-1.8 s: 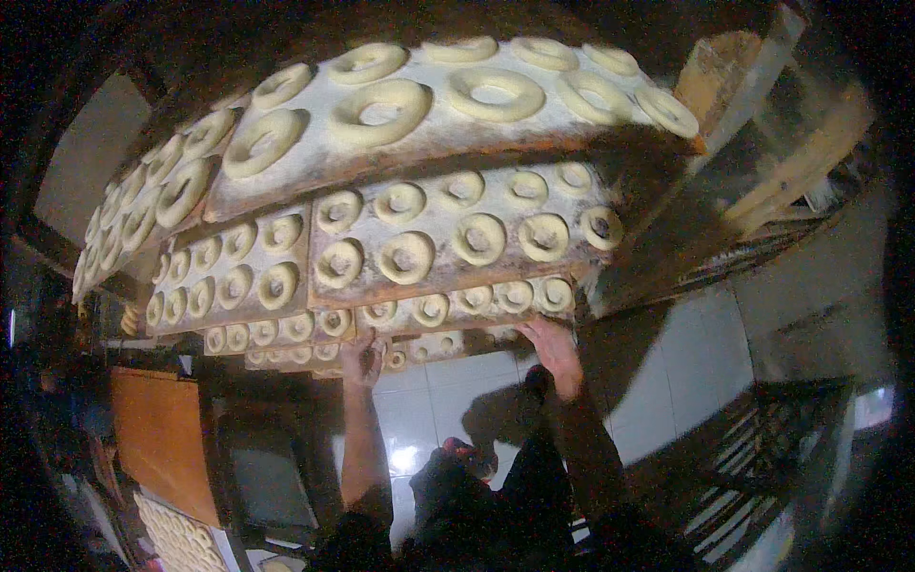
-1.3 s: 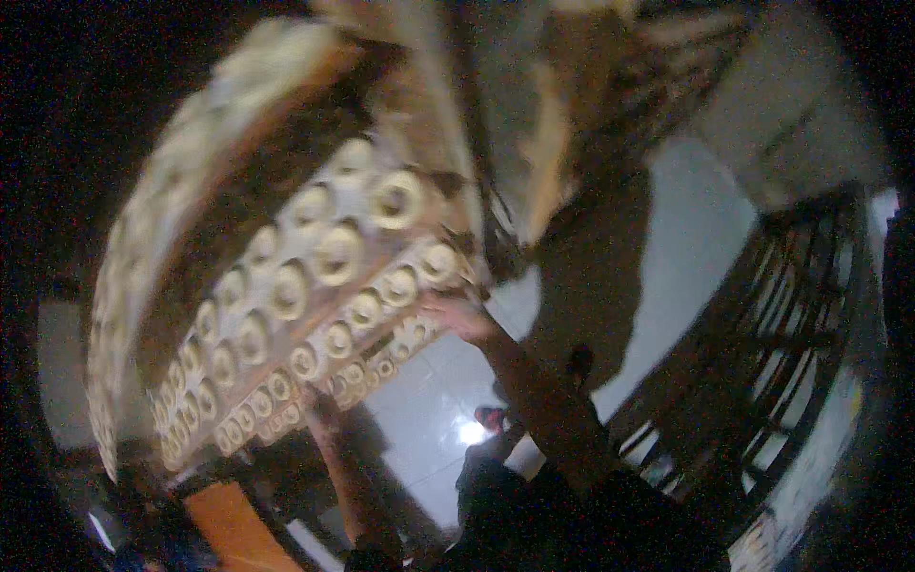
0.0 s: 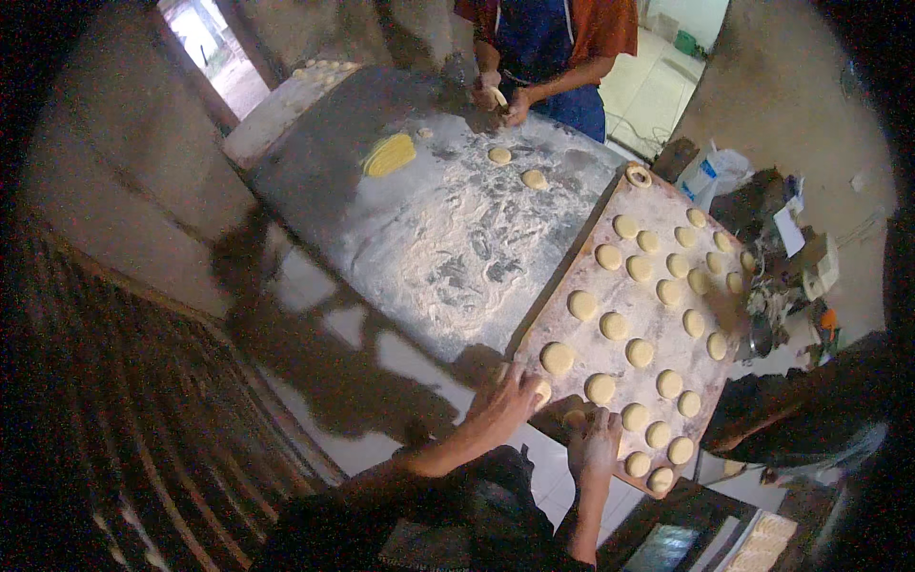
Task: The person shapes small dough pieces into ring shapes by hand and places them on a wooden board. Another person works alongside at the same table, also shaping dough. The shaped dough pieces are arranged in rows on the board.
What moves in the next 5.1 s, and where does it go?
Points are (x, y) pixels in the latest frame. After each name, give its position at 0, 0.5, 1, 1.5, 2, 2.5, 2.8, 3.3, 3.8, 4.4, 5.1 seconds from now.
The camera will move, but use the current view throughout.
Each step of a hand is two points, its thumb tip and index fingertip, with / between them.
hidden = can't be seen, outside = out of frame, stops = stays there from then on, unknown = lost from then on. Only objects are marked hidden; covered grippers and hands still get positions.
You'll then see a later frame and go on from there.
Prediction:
dough piece: (539, 392) (440, 285) (434, 254) stops
dough piece: (575, 419) (492, 327) (467, 303) (447, 260) (453, 263) (522, 341) (570, 382) (532, 391) stops
dough piece: (556, 357) (556, 357) (556, 357) (556, 357) (556, 357) (556, 357) (556, 357) (556, 357) (558, 352) (450, 229) (448, 227)
dough piece: (600, 388) (600, 388) (600, 388) (600, 388) (600, 388) (600, 388) (600, 388) (600, 388) (602, 385) (478, 271) (426, 220)
left hand: (538, 392)/(534, 377) (445, 288)/(448, 277) (466, 308)/(470, 296) (452, 272)/(455, 252) (461, 279)/(468, 271) (528, 310)/(532, 311) (565, 351)/(565, 352) (529, 367)/(531, 331) (556, 363)/(551, 345) (452, 234)/(454, 223) (443, 232)/(442, 202)
right hand: (583, 423)/(592, 411) (508, 344)/(509, 330) (488, 312)/(500, 306) (451, 271)/(476, 254) (450, 273)/(484, 254) (557, 326)/(552, 325) (604, 384)/(599, 354) (541, 389)/(580, 376) (603, 403)/(619, 402) (488, 276)/(500, 270) (438, 239)/(459, 224)

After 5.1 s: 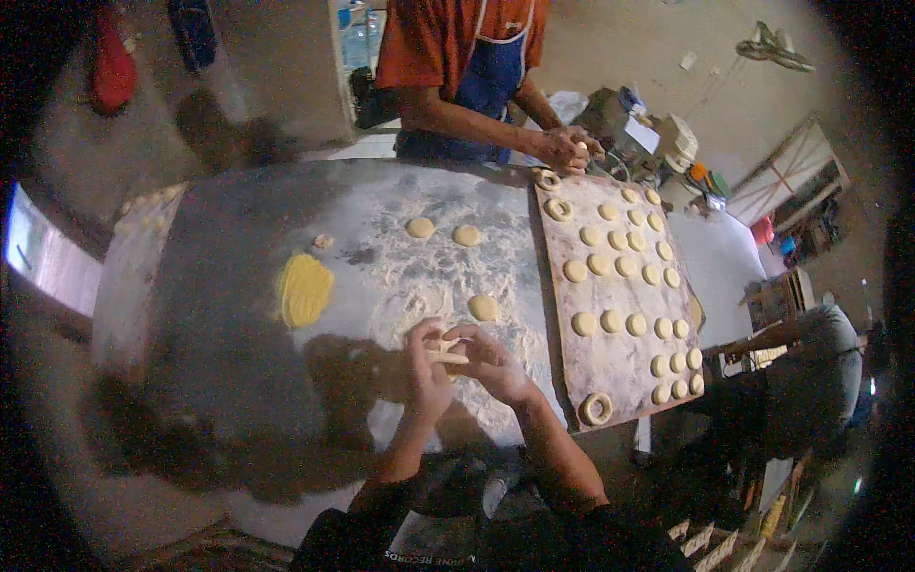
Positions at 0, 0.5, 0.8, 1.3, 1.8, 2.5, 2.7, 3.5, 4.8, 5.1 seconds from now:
dough piece: (448, 355) (513, 374) (556, 370) (605, 375) (588, 358) stops
dough piece: (583, 323) (583, 323) (583, 323) (583, 323) (583, 323) (557, 317) (454, 309) (435, 303) stops
dough piece: (610, 322) (610, 322) (610, 322) (610, 322) (610, 322) (587, 312) (499, 355) (450, 345) (619, 355) (605, 339)
left hand: (447, 348)/(429, 321) (477, 350)/(481, 347) (541, 352)/(542, 350) (590, 344)/(586, 340) (565, 355)/(544, 326) (551, 320)/(549, 304) (453, 306)/(447, 295) (449, 344)/(436, 325) (596, 338)/(591, 337) (588, 322)/(581, 319)
right hand: (459, 361)/(452, 329) (522, 350)/(506, 338) (538, 357)/(549, 337) (600, 351)/(594, 331) (581, 355)/(600, 326) (578, 318)/(579, 302) (501, 354)/(490, 339) (446, 347)/(457, 306) (634, 335)/(612, 318) (619, 324)/(595, 309)

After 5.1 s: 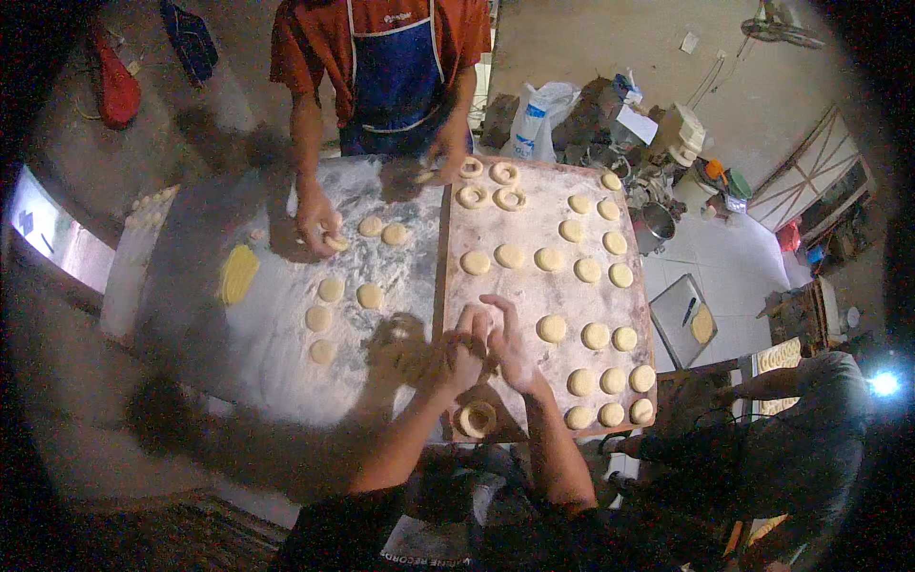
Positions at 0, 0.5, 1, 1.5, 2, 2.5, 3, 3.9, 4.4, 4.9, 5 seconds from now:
dough piece: (483, 340) (474, 305) stops
dough piece: (552, 327) (552, 327) (552, 329) (335, 385) hidden hidden hidden (329, 380) stops
dough piece: (580, 382) (580, 382) (590, 383) (400, 356) (353, 360) (342, 360) (456, 397) (532, 413) (525, 415) stops
dough piece: (579, 418) (579, 418) (579, 418) (579, 418) (579, 418) (579, 418) (579, 418) (580, 412) (581, 409) (324, 359) (306, 358)
dough piece: (610, 415) (610, 415) (610, 415) (610, 415) (610, 415) (610, 415) (610, 415) (610, 415) (608, 411) (412, 365) (398, 369)
left hand: (480, 320)/(478, 316) (463, 311)/(448, 272) (562, 336)/(558, 320) (341, 382)/(341, 368) (362, 371)/(363, 355) (344, 350)/(356, 335) (439, 370)/(448, 361) (524, 394)/(524, 352) (588, 420)/(585, 402) (336, 361)/(332, 351) (316, 361)/(312, 350)
right hand: (492, 324)/(482, 306) (481, 300)/(504, 269) (593, 382)/(603, 377) (414, 362)/(416, 343) (372, 371)/(387, 339) (362, 350)/(374, 322) (470, 363)/(471, 351) (546, 409)/(577, 373) (617, 414)/(628, 412) (424, 374)/(420, 357) (419, 371)/(415, 352)

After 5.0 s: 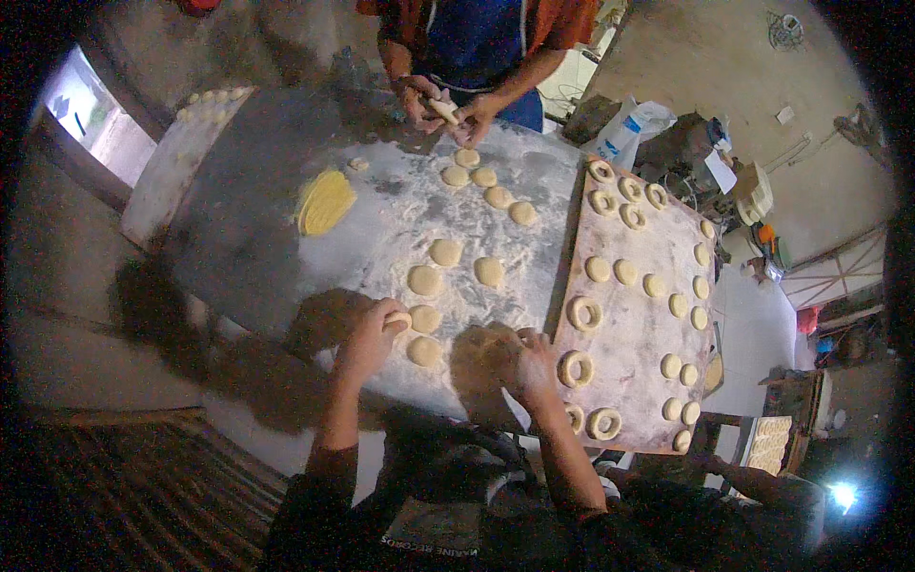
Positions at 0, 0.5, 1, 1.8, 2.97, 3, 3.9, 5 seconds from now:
dough piece: (495, 353) (467, 345) (460, 331) (602, 417) (614, 380) stops
dough piece: (671, 366) (671, 366) (671, 366) (671, 366) (671, 366) (671, 366) (404, 348) (388, 341)
dough piece: (672, 409) (672, 409) (672, 409) (672, 409) (672, 409) (672, 409) (504, 343) (480, 333)
left hand: (404, 325)/(401, 311) (463, 357)/(456, 344) (460, 329)/(461, 302) (603, 382)/(601, 377) (606, 380)/(610, 333) (608, 379)/(612, 333) (412, 349)/(412, 333) (454, 327)/(457, 303)
right hand: (510, 358)/(509, 338) (479, 359)/(489, 336) (478, 347)/(475, 313) (615, 385)/(607, 371) (604, 384)/(633, 360) (609, 384)/(637, 363) (512, 343)/(512, 325) (487, 329)/(507, 288)

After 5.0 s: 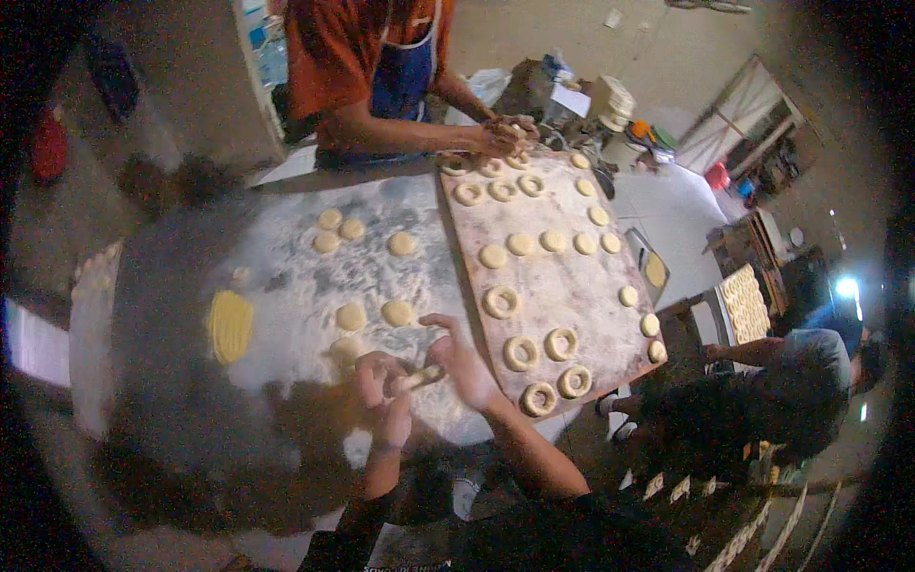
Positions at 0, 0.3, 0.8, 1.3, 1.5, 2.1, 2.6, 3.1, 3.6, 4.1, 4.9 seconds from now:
dough piece: (417, 378) (500, 362) (572, 326) (549, 286) (543, 291) (546, 306) stops
dough piece: (628, 296) (628, 296) (628, 296) (628, 296) (628, 296) (623, 291) (429, 368) (396, 366) stops
dough piece: (656, 352) (656, 352) (656, 352) (656, 352) (656, 352) (651, 353) (509, 361) (431, 386) (421, 412) (412, 394) (528, 377)
left hand: (395, 380)/(386, 358) (468, 352)/(464, 351) (546, 310)/(541, 312) (543, 276)/(534, 259) (526, 299)/(507, 263) (632, 297)/(622, 287) (436, 361)/(428, 351) (408, 386)/(405, 376) (408, 413)/(400, 405) (418, 410)/(410, 398) (497, 361)/(502, 357)
right hand: (422, 368)/(421, 324) (508, 336)/(489, 315) (565, 313)/(554, 292) (549, 265)/(556, 256) (537, 296)/(552, 264) (650, 356)/(657, 352) (507, 364)/(501, 344) (445, 384)/(432, 370) (435, 409)/(439, 394) (422, 390)/(432, 358) (511, 360)/(499, 342)

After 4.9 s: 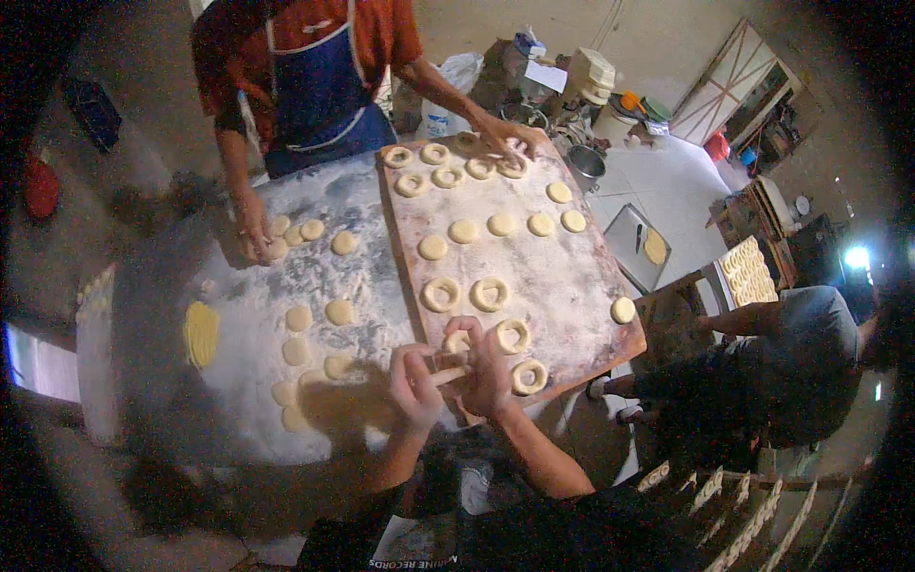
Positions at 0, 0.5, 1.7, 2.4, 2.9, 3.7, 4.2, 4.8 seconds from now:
dough piece: (449, 375) (523, 372) (574, 362) stops
dough piece: (622, 309) (622, 309) (622, 309) (626, 308) (372, 415) (332, 421) (354, 416) (539, 381)
left hand: (421, 357)/(431, 353) (524, 340)/(519, 339) (563, 349)/(558, 315) (522, 375)/(517, 344) (315, 421)/(309, 409) (341, 426)/(336, 412) (342, 402)/(345, 390) (531, 350)/(528, 354)
right hand: (439, 356)/(434, 336) (523, 342)/(525, 316) (571, 360)/(604, 323) (612, 300)/(626, 295) (394, 415)/(382, 392) (361, 417)/(353, 387) (375, 399)/(374, 365) (522, 367)/(532, 338)

